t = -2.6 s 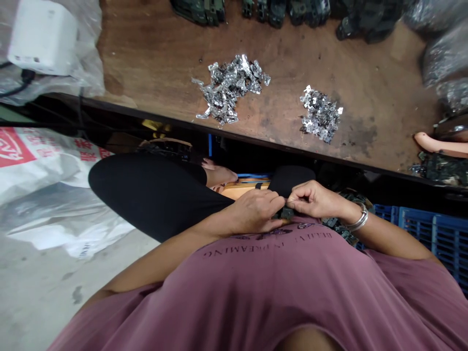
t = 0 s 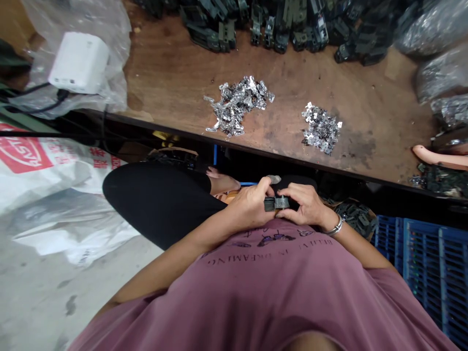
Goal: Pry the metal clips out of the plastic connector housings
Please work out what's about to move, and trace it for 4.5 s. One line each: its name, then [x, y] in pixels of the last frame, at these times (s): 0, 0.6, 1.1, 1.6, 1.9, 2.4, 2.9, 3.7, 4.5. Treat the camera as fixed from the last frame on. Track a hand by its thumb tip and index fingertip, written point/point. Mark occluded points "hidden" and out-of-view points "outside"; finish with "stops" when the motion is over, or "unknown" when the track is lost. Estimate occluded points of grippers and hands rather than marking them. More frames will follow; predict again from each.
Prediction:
dark green plastic housing: [277, 203] [265, 206] [260, 196] [256, 174] [252, 172] [247, 160] [246, 157] [238, 164] [232, 170]
small silver metal clip: hidden hidden hidden hidden hidden [284, 138] [281, 143] [288, 143] [297, 141]
left hand: [280, 210]/[274, 191] [273, 197]/[278, 196] [269, 182]/[274, 188] [252, 167]/[262, 160] [246, 169]/[264, 159] [243, 151]/[244, 153] [258, 163]/[247, 154] [254, 180]/[234, 162] [234, 180]/[234, 167]
right hand: [276, 215]/[276, 197] [276, 212]/[275, 199] [272, 206]/[268, 185] [311, 123]/[310, 118] [305, 112]/[306, 117] [285, 139]/[284, 141] [284, 143]/[282, 145] [293, 142]/[294, 146] [240, 183]/[237, 165]

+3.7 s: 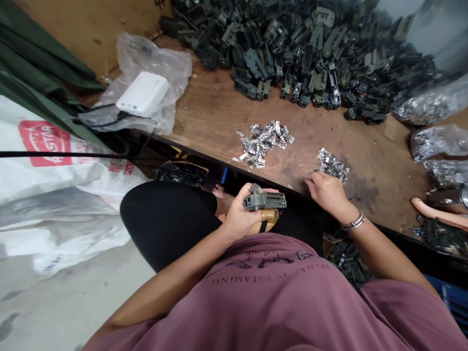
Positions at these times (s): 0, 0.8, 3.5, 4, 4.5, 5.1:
left hand: [277, 217]/[260, 197] [259, 213]/[258, 200] unknown
right hand: [308, 182]/[308, 184] [263, 217]/[263, 200] [264, 216]/[266, 215] [264, 217]/[265, 214] [264, 217]/[265, 214] [340, 205]/[349, 196]

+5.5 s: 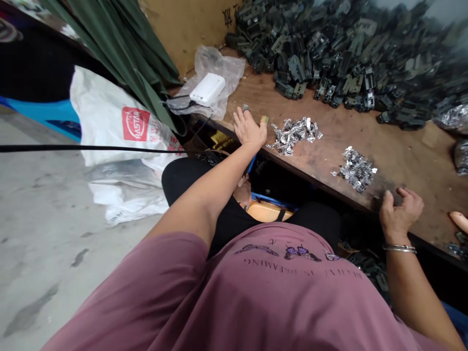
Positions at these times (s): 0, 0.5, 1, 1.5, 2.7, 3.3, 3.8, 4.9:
right hand: [384, 194]/[394, 190] [381, 194]/[388, 191] [381, 194]/[386, 193] stops

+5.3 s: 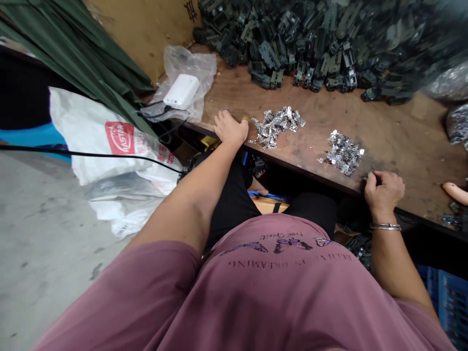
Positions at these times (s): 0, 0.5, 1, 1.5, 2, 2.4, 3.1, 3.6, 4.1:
dark green plastic housing: hidden hidden hidden hidden hidden [283, 87] [275, 145] [285, 148] [287, 161]
small silver metal clip: [320, 160] [320, 160] [320, 160] [320, 160] [320, 160] [320, 160] [320, 160] [317, 158] [299, 161]
left hand: [243, 122]/[230, 113] [244, 121]/[231, 115] [244, 120]/[230, 111] [242, 120]/[231, 112] [242, 120]/[232, 113] [242, 121]/[233, 113] [278, 141]/[280, 143] [293, 155]/[287, 151] [286, 169]/[290, 159]
right hand: [371, 176]/[372, 175] [369, 176]/[370, 177] [326, 141]/[328, 134] [268, 76]/[282, 77] [270, 76]/[282, 78] [285, 82]/[285, 90] [291, 150]/[283, 162] [320, 160]/[320, 162] [304, 160]/[300, 165]

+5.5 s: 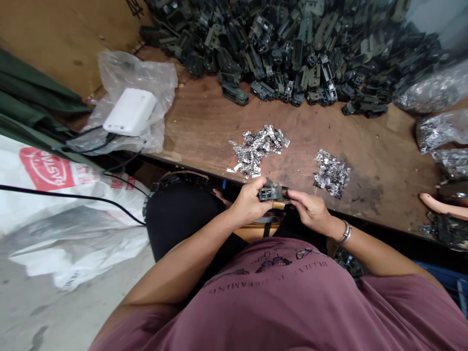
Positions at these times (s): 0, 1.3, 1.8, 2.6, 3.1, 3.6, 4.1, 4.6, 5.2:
dark green plastic housing: [272, 193] [261, 193] [267, 190] [265, 186] [260, 183] hidden hidden hidden hidden
dark green plastic housing: hidden hidden hidden hidden hidden hidden hidden [305, 79] [288, 166]
small silver metal clip: hidden [287, 143] [274, 173] hidden hidden hidden hidden hidden hidden
left hand: [277, 203]/[271, 194] [272, 180]/[269, 180] [275, 190]/[274, 179] [270, 195]/[264, 187] [269, 184]/[261, 192] unknown
right hand: [294, 202]/[285, 197] [290, 141]/[288, 143] [275, 179]/[277, 179] [273, 185]/[264, 185] [293, 192]/[288, 189] [290, 190]/[287, 187] [302, 152]/[300, 144] [297, 83]/[306, 85] [299, 167]/[295, 166]

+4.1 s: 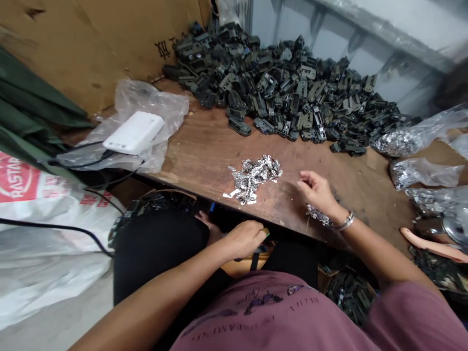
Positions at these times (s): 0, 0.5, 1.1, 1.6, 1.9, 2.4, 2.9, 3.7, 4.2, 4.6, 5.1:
dark green plastic housing: hidden [300, 122] [284, 196] [275, 214] [272, 212] [270, 211] [270, 211] [273, 223] [273, 223] [273, 222] [270, 218]
small silver metal clip: hidden hidden hidden hidden [305, 190] [292, 203] [289, 206] [287, 219] [285, 221] [286, 220] hidden
left hand: [265, 230]/[261, 242] [266, 232]/[263, 224] [287, 229]/[283, 216] [287, 224]/[282, 221] [284, 222]/[279, 218] [285, 221]/[280, 216] [284, 222]/[278, 213] [280, 234]/[274, 225] [279, 233]/[271, 226] [281, 234]/[269, 227] [284, 234]/[276, 213]
right hand: [297, 183]/[296, 176] [294, 124]/[301, 126] [294, 198]/[290, 196] [316, 185]/[315, 187] [308, 189]/[307, 192] [297, 202]/[297, 204] [292, 208]/[290, 206] [294, 224]/[288, 226] [292, 227]/[285, 227] [293, 225]/[288, 223] [286, 214]/[281, 209]

